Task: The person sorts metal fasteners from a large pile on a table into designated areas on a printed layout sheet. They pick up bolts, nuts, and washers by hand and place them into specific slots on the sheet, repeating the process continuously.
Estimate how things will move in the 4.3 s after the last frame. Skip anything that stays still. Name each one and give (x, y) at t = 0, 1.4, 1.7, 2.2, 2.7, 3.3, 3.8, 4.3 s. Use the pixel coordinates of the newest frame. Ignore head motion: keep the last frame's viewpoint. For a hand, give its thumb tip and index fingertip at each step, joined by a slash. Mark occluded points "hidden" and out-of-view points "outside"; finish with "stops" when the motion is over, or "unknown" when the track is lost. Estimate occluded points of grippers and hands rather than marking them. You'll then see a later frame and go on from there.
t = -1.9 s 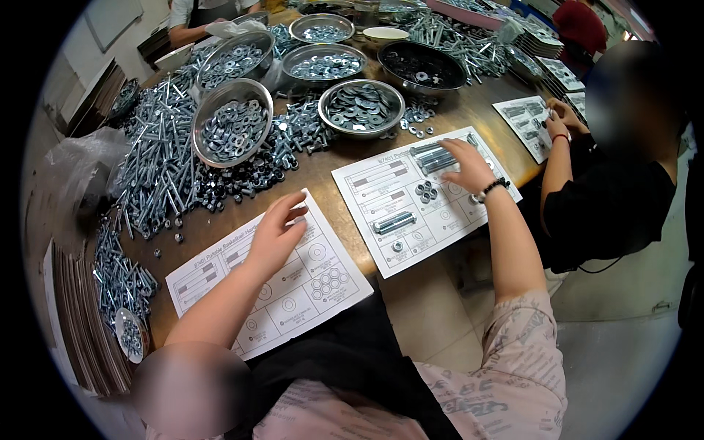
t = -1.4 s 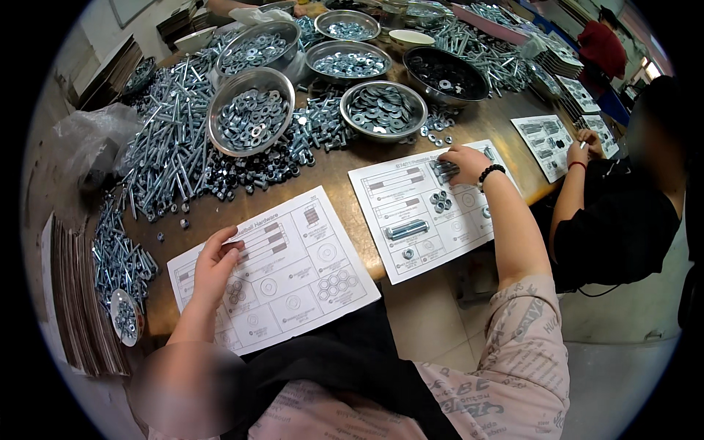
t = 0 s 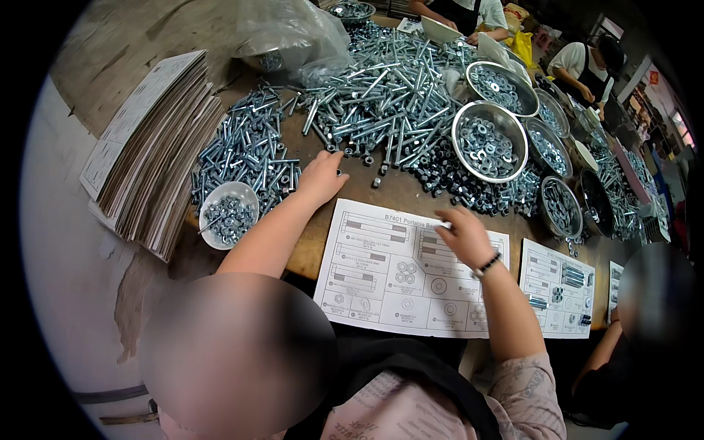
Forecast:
pair of silver hex nuts: hidden (355, 183) (348, 185) (366, 180) (408, 229) (402, 272) stops
pair of silver hex nuts: hidden (379, 184) (380, 182) (435, 234) (419, 282) (414, 272) stops
left hand: (343, 177)/(338, 153) (357, 194)/(358, 169) (349, 197)/(352, 175) (361, 191)/(361, 180) (404, 237)/(409, 225) (397, 282)/(409, 263) (396, 284)/(406, 261) (366, 163)/(366, 151)
right hand: (437, 228)/(438, 213) (380, 190)/(386, 185) (380, 190)/(384, 180) (433, 240)/(428, 228) (422, 300)/(414, 287) (412, 285)/(418, 265) (411, 287)/(416, 265) (423, 192)/(420, 182)

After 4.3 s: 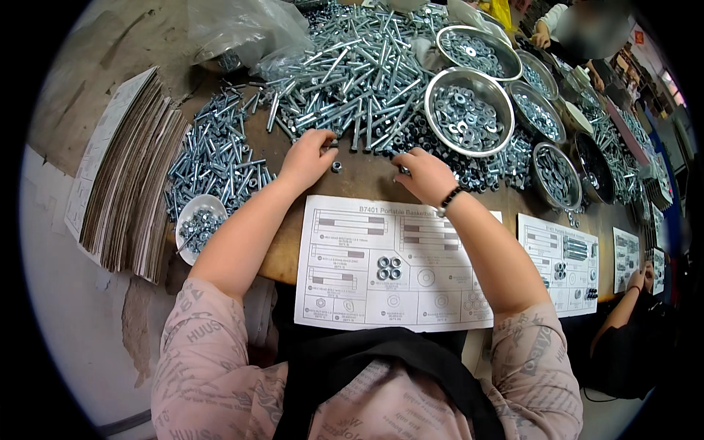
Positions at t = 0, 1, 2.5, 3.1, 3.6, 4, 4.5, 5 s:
bunch of long silver bolts: hidden (375, 127) (494, 220) (469, 219) (428, 227) (431, 226) (440, 228) (430, 227)
bunch of long silver bolts: hidden (335, 112) (321, 117) (436, 229) (421, 237) (427, 242) (438, 241) (430, 241)
left hand: (335, 153)/(334, 140) (328, 122)/(321, 122) (304, 132)/(302, 127) (409, 228)/(416, 218) (398, 246)/(409, 215) (407, 249)/(417, 212) (421, 253)/(422, 220) (426, 201)/(428, 180)
right hand: (400, 176)/(396, 165) (388, 149)/(375, 142) (491, 239)/(485, 225) (470, 231)/(471, 220) (443, 244)/(436, 230) (450, 233)/(443, 220) (486, 212)/(467, 201) (482, 196)/(484, 185)

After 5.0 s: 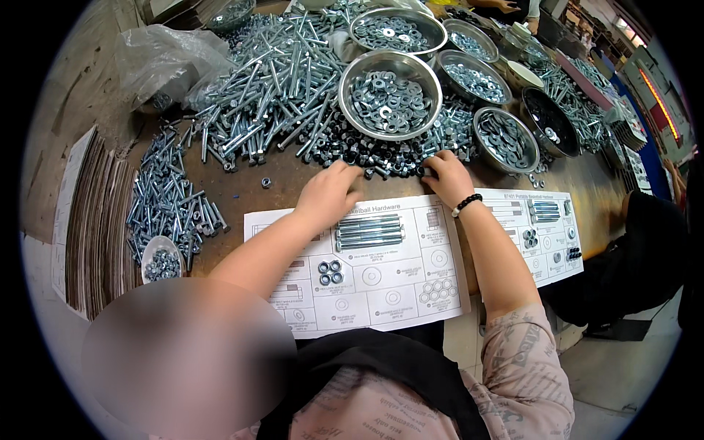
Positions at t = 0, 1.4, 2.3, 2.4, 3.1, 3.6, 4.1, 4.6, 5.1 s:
pair of black lock nuts: (427, 170) (440, 201) (441, 268) (442, 271) (441, 287) (445, 292) stops
pair of black lock nuts: hidden (340, 175) (334, 188) (333, 186) (427, 292) stops
left hand: (361, 197)/(360, 175) (333, 182)/(334, 172) (334, 193)/(337, 183) (333, 192)/(335, 181) (417, 291)/(429, 285) (330, 179)/(330, 167) (274, 234)/(277, 219) (250, 346)/(251, 344) (248, 289)/(242, 280)
right hand: (426, 177)/(427, 166) (438, 209)/(438, 197) (445, 278)/(440, 266) (445, 279)/(440, 267) (444, 297)/(443, 282) (448, 282)/(447, 270) (387, 210)/(383, 196) (344, 175)/(347, 157) (358, 176)/(356, 161)

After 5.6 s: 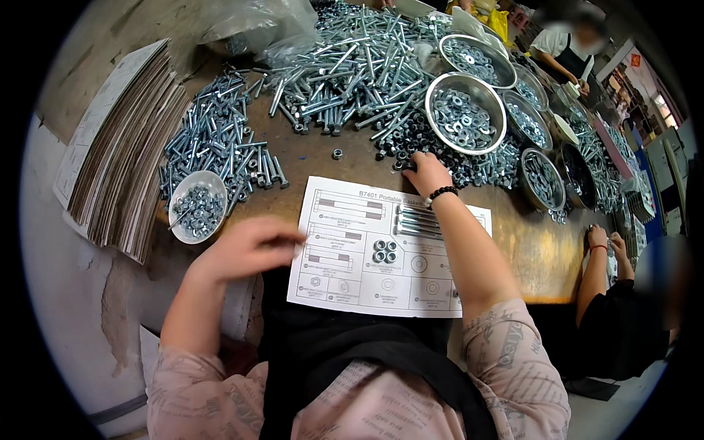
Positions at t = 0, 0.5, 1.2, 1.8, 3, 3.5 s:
pair of black lock nuts: (408, 166) (408, 172) (452, 196) (475, 279) (469, 286) (469, 286)
black lock nut: hidden hidden (389, 163) (457, 268) (455, 285) (455, 285)
left hand: (290, 256)/(301, 235) (374, 163)/(384, 154) (387, 168)/(387, 161) (453, 273)/(456, 264) (458, 186)/(464, 177) (477, 190)/(477, 185)
right hand: (405, 174)/(414, 162) (408, 182)/(411, 170) (447, 204)/(447, 194) (478, 284)/(477, 276) (488, 182)/(494, 173) (489, 195)/(489, 188)

